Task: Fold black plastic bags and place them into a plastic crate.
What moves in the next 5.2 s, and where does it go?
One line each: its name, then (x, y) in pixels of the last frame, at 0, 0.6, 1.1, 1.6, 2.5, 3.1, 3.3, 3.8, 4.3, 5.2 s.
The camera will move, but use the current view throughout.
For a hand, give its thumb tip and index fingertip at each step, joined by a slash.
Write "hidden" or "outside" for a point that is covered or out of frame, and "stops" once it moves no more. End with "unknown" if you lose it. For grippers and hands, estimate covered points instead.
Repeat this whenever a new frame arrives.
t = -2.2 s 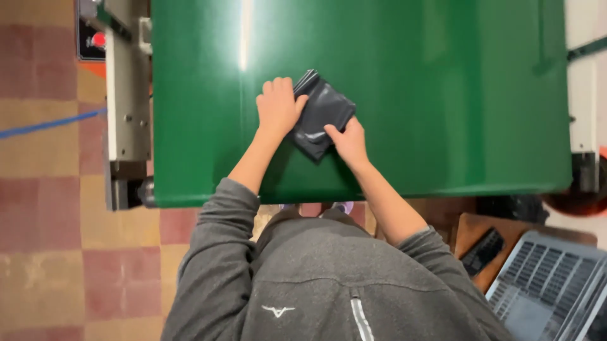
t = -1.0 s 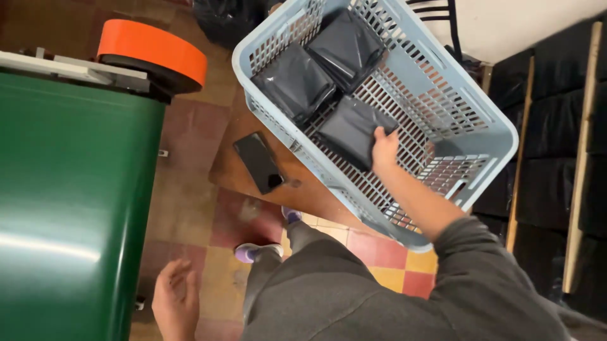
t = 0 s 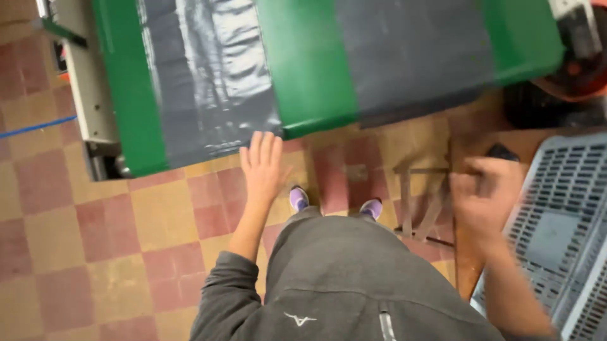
glossy black plastic bag: (213, 76) (222, 65) (206, 49) (222, 72) (221, 83) (265, 101) (278, 96) (278, 107) (291, 122) (291, 122)
black plastic bag: (415, 52) (415, 52) (415, 52) (415, 52) (415, 52) (415, 52) (415, 52) (415, 52) (447, 66) (434, 49)
left hand: (291, 168)/(278, 140) (207, 158)/(209, 144) (149, 67)/(145, 59) (156, 21)/(152, 18) (160, 90)/(154, 75) (248, 137)/(247, 136) (239, 75)/(253, 104) (250, 90)/(237, 97) (400, 175)/(430, 165) (381, 13)/(375, 18)
right hand: (457, 173)/(475, 166) (292, 142)/(288, 136) (278, 47)/(279, 37) (242, 18)/outside (269, 103)/(262, 96) (257, 152)/(248, 143) (281, 139)/(282, 142) (306, 133)/(300, 134) (450, 181)/(446, 169) outside

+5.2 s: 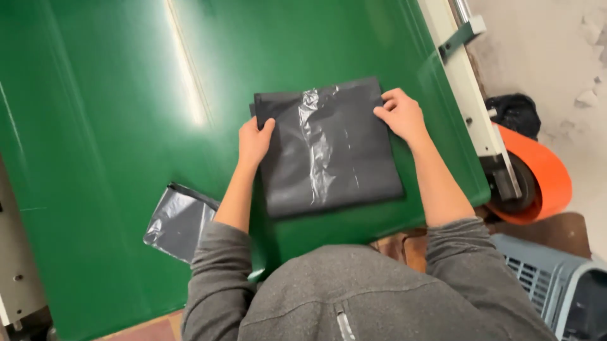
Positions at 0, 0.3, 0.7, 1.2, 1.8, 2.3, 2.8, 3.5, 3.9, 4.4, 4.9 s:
black plastic bag: (327, 147) (330, 153) (333, 150) (343, 180) (353, 194) (358, 183) (338, 208) (216, 223) (236, 257) outside outside
left hand: (273, 121)/(269, 122) (275, 124)/(271, 126) (291, 144)/(303, 141) (279, 178)/(276, 167) (344, 231)/(339, 225) (340, 172)/(331, 169) (308, 229)/(302, 220) (201, 217)/(177, 206) (223, 262)/(223, 249) outside/(364, 335) (292, 311)/(294, 301)
right hand: (377, 109)/(388, 98) (354, 101)/(359, 83) (353, 105)/(356, 102) (384, 202)/(382, 198) (343, 240)/(334, 228) (370, 205)/(366, 201) (344, 217)/(350, 195) (227, 235)/(240, 209) (249, 254)/(246, 226) outside outside

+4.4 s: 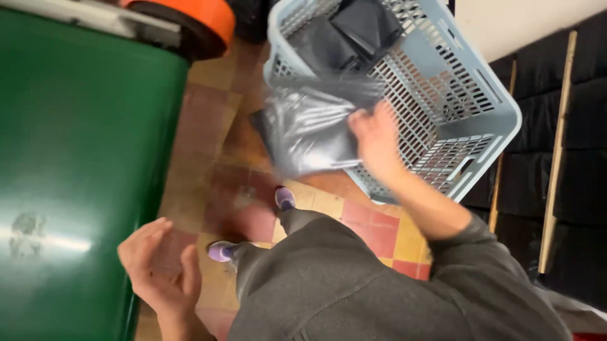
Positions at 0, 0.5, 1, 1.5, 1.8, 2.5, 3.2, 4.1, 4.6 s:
black plastic bag: (318, 128) (354, 121) (337, 110) hidden hidden hidden hidden hidden hidden
glossy black plastic bag: hidden hidden outside outside outside outside outside outside (110, 335)
left hand: (188, 238)/(160, 231) (218, 257)/(212, 250) (217, 275)/(197, 267) outside outside outside outside outside outside
right hand: (354, 127)/(354, 118) (369, 126)/(372, 116) (392, 90)/(392, 94) (189, 340)/outside outside outside outside outside outside

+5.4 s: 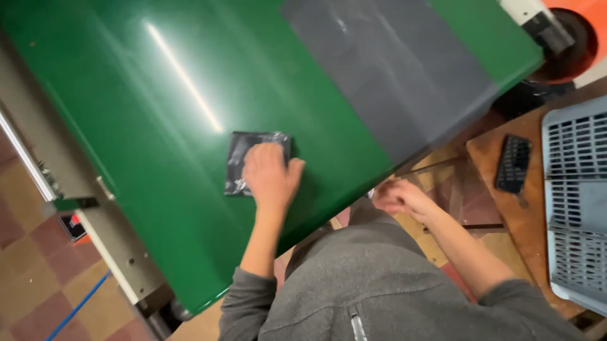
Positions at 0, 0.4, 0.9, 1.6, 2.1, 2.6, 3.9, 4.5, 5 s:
glossy black plastic bag: (258, 161) (281, 153) (281, 153) (281, 153) (281, 153) (281, 153) (281, 153) hidden hidden
black plastic bag: (394, 66) (427, 47) (436, 4) outside (437, 3) (455, 6) (342, 108) (293, 138) (372, 127)
left hand: (299, 159)/(278, 148) (444, 151)/(457, 135) (368, 35)/(365, 36) (391, 11)/(374, 2) (337, 52)/(363, 45) (409, 89)/(407, 83) (319, 119)/(306, 117) (283, 132)/(263, 128) (337, 139)/(338, 124)
right hand: (387, 194)/(380, 193) (472, 143)/(464, 133) outside outside (487, 6)/outside (467, 53)/(454, 35) (364, 106)/(362, 99) (311, 131)/(314, 107) (352, 135)/(345, 89)

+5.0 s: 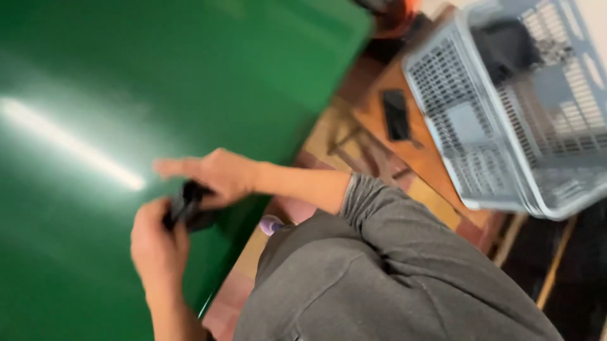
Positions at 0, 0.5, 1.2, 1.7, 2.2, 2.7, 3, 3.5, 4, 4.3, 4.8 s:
black plastic bag: (190, 207) (449, 98) (458, 113) hidden hidden hidden hidden hidden hidden hidden hidden
glossy black plastic bag: hidden hidden hidden outside outside (96, 304) (75, 316) outside (81, 279) (45, 281) (48, 289)
left hand: (179, 218)/(169, 204) (327, 163)/(323, 150) (292, 214)/(289, 207) (299, 201)/(293, 196) (238, 288)/(202, 285) (215, 312)/(188, 304) outside/(177, 340) outside (16, 337)/(41, 323) outside (68, 332)/outside
right hand: (195, 205)/(159, 164) (480, 109)/(486, 108) (476, 116)/(474, 119) (518, 27)/(535, 7) (241, 272)/(214, 259) (238, 268)/(203, 274) (222, 273)/(213, 278) (185, 300)/(171, 308) (55, 220)/(43, 215) (33, 208)/(12, 203) (48, 217)/(34, 214)

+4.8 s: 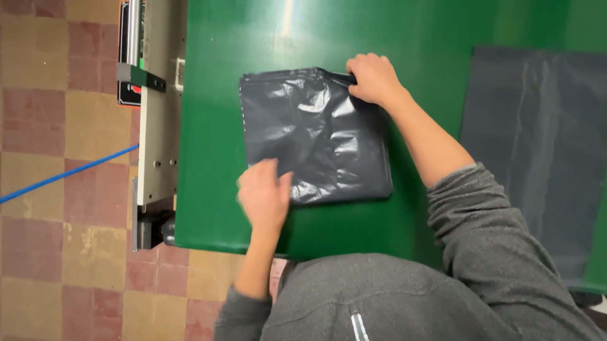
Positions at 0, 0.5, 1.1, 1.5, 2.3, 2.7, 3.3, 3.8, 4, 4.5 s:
glossy black plastic bag: (316, 135) (319, 185) (355, 222) (353, 197) (374, 221) stops
black plastic bag: (539, 161) (539, 161) (539, 161) (539, 161) (562, 211) (578, 222) (527, 183) (543, 198) (547, 211) (558, 218)
left hand: (290, 175)/(273, 161) (232, 159)/(263, 155) (327, 247)/(324, 245) (330, 193)/(317, 194) (536, 336)/(561, 334) (596, 325)/(604, 314) (518, 141)/(505, 134) (514, 175)/(535, 173) (476, 189)/(513, 188) (545, 272)/(557, 263)
right hand: (354, 85)/(354, 73) (367, 204)/(362, 201) (336, 263)/(329, 250) (370, 205)/(365, 204) (546, 338)/(555, 315) outside outside outside outside outside

